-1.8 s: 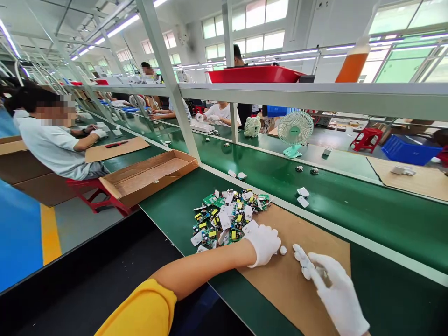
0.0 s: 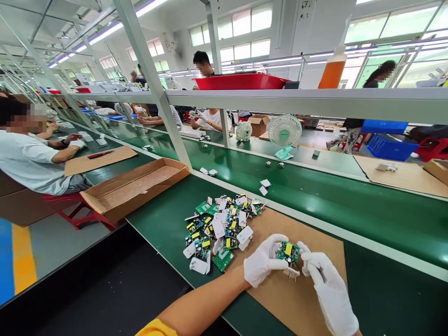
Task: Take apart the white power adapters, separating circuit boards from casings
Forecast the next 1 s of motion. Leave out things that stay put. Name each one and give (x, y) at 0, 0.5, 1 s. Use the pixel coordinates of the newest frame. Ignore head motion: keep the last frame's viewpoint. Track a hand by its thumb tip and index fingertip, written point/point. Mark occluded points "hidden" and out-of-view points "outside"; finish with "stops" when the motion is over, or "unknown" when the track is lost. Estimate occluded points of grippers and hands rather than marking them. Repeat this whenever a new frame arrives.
left hand: (291, 269)/(288, 242) (298, 282)/(291, 249) (300, 283)/(291, 252)
right hand: (306, 263)/(301, 259) (306, 257)/(307, 243) (299, 263)/(297, 254)

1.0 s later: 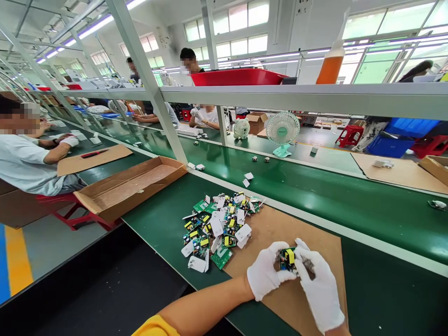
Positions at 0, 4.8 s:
green circuit board with attached white plug plate: (288, 259) (292, 268)
left hand: (298, 279)/(289, 249) (300, 301)/(299, 252)
right hand: (297, 259)/(295, 251) (296, 262)/(283, 257)

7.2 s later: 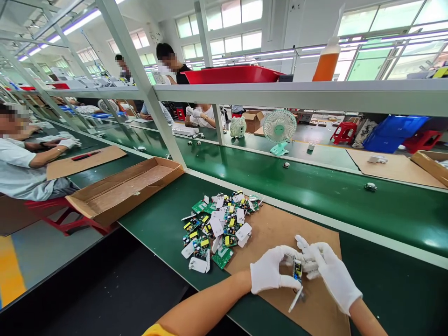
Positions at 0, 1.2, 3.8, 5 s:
green circuit board with attached white plug plate: (298, 272) (291, 254) (297, 258) (288, 264)
left hand: (303, 297)/(302, 261) (293, 268)/(293, 240) (295, 266)/(299, 255) (296, 271)/(298, 263)

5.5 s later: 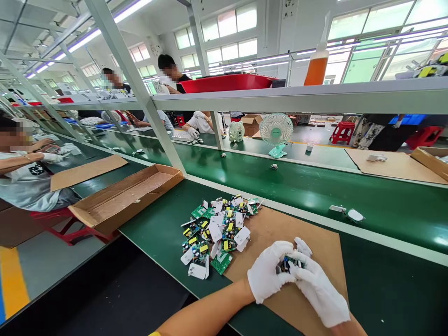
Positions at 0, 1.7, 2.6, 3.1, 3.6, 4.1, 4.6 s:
green circuit board with attached white plug plate: (288, 265) (288, 256) (284, 259) (287, 262) (288, 255) (275, 238) (276, 242)
left hand: (299, 281)/(295, 252) (295, 264)/(292, 244) (298, 265)/(294, 251) (287, 248)/(297, 248) (297, 269)/(287, 241) (268, 233)/(275, 223) (267, 234)/(278, 231)

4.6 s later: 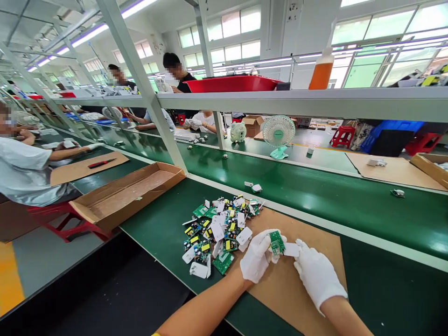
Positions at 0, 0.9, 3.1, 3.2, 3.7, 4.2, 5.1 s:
green circuit board with attached white plug plate: (277, 243) (285, 248) (291, 261) stops
left hand: (270, 235)/(280, 232) (281, 243)/(289, 238) (284, 244)/(303, 256) (285, 245)/(302, 261) (284, 245)/(303, 258) (286, 246)/(304, 256) (286, 246)/(309, 268)
right hand: (303, 260)/(294, 246) (297, 253)/(299, 244) (287, 259)/(282, 250) (288, 258)/(282, 252) (291, 253)/(288, 247) (290, 252)/(287, 244) (286, 260)/(279, 250)

